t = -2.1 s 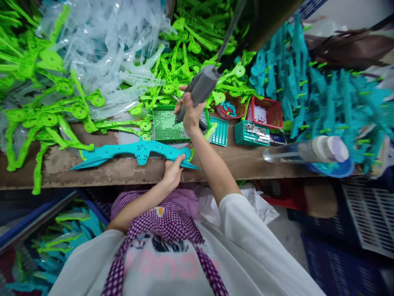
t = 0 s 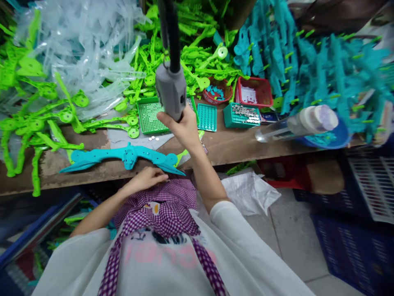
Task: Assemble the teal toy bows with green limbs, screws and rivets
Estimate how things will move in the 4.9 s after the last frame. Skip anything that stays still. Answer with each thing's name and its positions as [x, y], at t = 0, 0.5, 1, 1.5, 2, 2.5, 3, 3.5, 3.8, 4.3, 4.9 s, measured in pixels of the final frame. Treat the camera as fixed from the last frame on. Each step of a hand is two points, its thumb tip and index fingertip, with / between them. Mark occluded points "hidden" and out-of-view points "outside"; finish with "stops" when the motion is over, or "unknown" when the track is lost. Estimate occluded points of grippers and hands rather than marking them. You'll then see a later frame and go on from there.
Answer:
teal toy bow with green limbs: [129, 155] [131, 153] [125, 151] [134, 152] [138, 152] [138, 157] [140, 158] [140, 151] stops
grey electric screwdriver: [172, 90] [110, 58] stops
left hand: [169, 177]/[167, 178] [169, 166]/[167, 169] [161, 151]/[163, 154] [174, 147]/[174, 147] [177, 164]/[176, 162] [178, 157]/[176, 156] [181, 158]/[176, 157] [178, 154]/[176, 153] [176, 153]/[175, 151] [171, 150]/[177, 158] [135, 161]/[131, 153]
right hand: [157, 112]/[162, 105] [195, 144]/[205, 138] unknown

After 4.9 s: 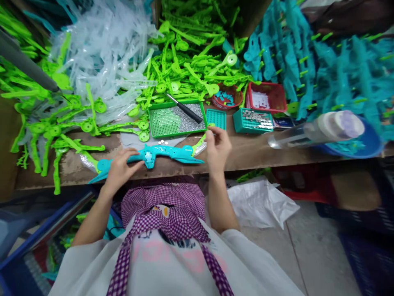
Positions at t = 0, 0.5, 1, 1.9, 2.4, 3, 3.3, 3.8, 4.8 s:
grey electric screwdriver: [23, 62] [61, 67] [166, 90] [167, 90] [218, 129] [236, 143] [231, 144] [194, 118] [136, 75]
left hand: [144, 163]/[141, 156] [132, 162]/[131, 154] [133, 160]/[131, 154] [133, 160]/[131, 153] [156, 163]/[155, 145] [192, 162]/[197, 151] [192, 162]/[196, 153] [193, 166]/[197, 150] [150, 109]/[156, 100]
right hand: [209, 130]/[206, 126] [54, 97]/[65, 66] [148, 105]/[153, 98] [155, 95]/[152, 97] [206, 139]/[193, 127] [219, 152]/[206, 140] [213, 152]/[203, 149] unknown

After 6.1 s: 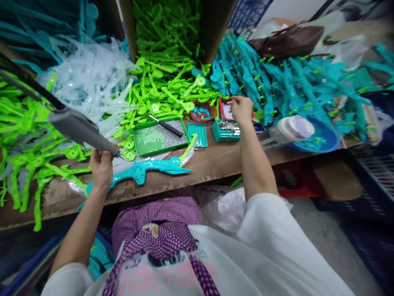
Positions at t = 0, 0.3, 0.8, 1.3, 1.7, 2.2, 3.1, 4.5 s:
teal toy bow with green limbs: [139, 172] [135, 173] [135, 173] [135, 174] [133, 173] [132, 169] [136, 182] [149, 174]
grey electric screwdriver: [80, 130] [81, 122] [59, 99] stops
left hand: [107, 151]/[107, 146] [108, 153]/[102, 142] [120, 182]/[119, 173] [121, 182]/[119, 173] [117, 178]/[115, 170] [113, 174]/[112, 164] [109, 193]/[109, 186] [138, 184]/[141, 171]

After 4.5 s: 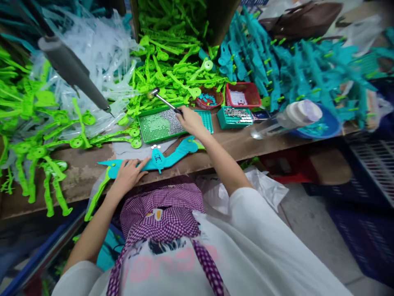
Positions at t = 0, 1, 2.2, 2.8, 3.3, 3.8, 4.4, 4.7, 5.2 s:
teal toy bow with green limbs: [158, 160] [158, 164] [171, 154] [169, 156] [169, 156] [168, 153] [163, 150] [166, 146] [168, 153]
small hammer with black handle: [169, 104] [203, 162] [169, 171] [147, 175] [135, 181] [123, 160] [120, 143] stops
left hand: [146, 170]/[148, 158] [147, 178]/[153, 166] [119, 185]/[107, 173] [112, 196]/[117, 200] [111, 195]/[118, 199] [110, 195]/[112, 198] [80, 191]/[78, 197] [52, 192]/[59, 178] [110, 186]/[110, 187]
right hand: [176, 115]/[176, 112] [208, 173]/[204, 169] [176, 182]/[171, 171] [158, 185]/[150, 176] [147, 189]/[138, 180] [135, 168]/[127, 160] [149, 163]/[146, 152] [150, 155]/[149, 151] [152, 164]/[150, 158]

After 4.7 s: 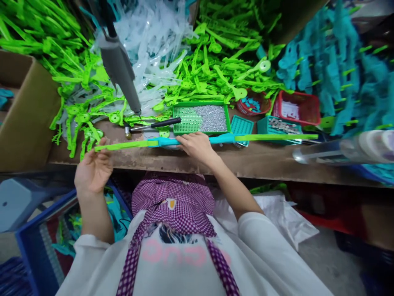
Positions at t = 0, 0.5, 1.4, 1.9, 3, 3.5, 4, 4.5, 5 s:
teal toy bow with green limbs: [198, 140] [196, 148] [195, 152] [192, 152] [191, 145] [194, 146] [180, 147] [177, 150] [176, 152]
small hammer with black handle: [153, 125] [153, 125] [166, 164] [166, 167] [151, 126] stops
left hand: [93, 152]/[101, 142] [136, 162]/[134, 164] [143, 170]/[148, 175] [143, 170]/[148, 175] [119, 160]/[125, 160] [104, 156]/[108, 158] [159, 157]/[155, 147] [159, 152]/[159, 147] [159, 152]/[159, 147]
right hand: [178, 145]/[178, 140] [177, 154]/[175, 148] [165, 166]/[167, 166] [165, 172]/[168, 175] [154, 132]/[153, 127] [305, 134]/[280, 133] [264, 142]/[255, 151] [189, 153]/[186, 145] [184, 154]/[183, 149]

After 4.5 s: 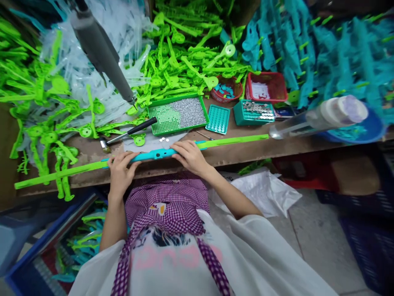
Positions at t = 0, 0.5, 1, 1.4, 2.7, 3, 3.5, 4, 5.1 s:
teal toy bow with green limbs: [159, 154] [158, 155] [160, 155] [159, 153] [152, 143] [154, 142] [152, 136] [158, 135] [153, 126]
left hand: [140, 160]/[140, 154] [140, 160]/[140, 154] [143, 161]/[143, 155] [162, 166]/[158, 148] unknown
right hand: [171, 155]/[167, 147] [167, 156]/[166, 150] [176, 158]/[173, 148] [172, 155]/[170, 150] [175, 141]/[174, 142] [172, 140]/[174, 139] [202, 135]/[200, 131] [205, 135]/[201, 130] [222, 116]/[218, 114]

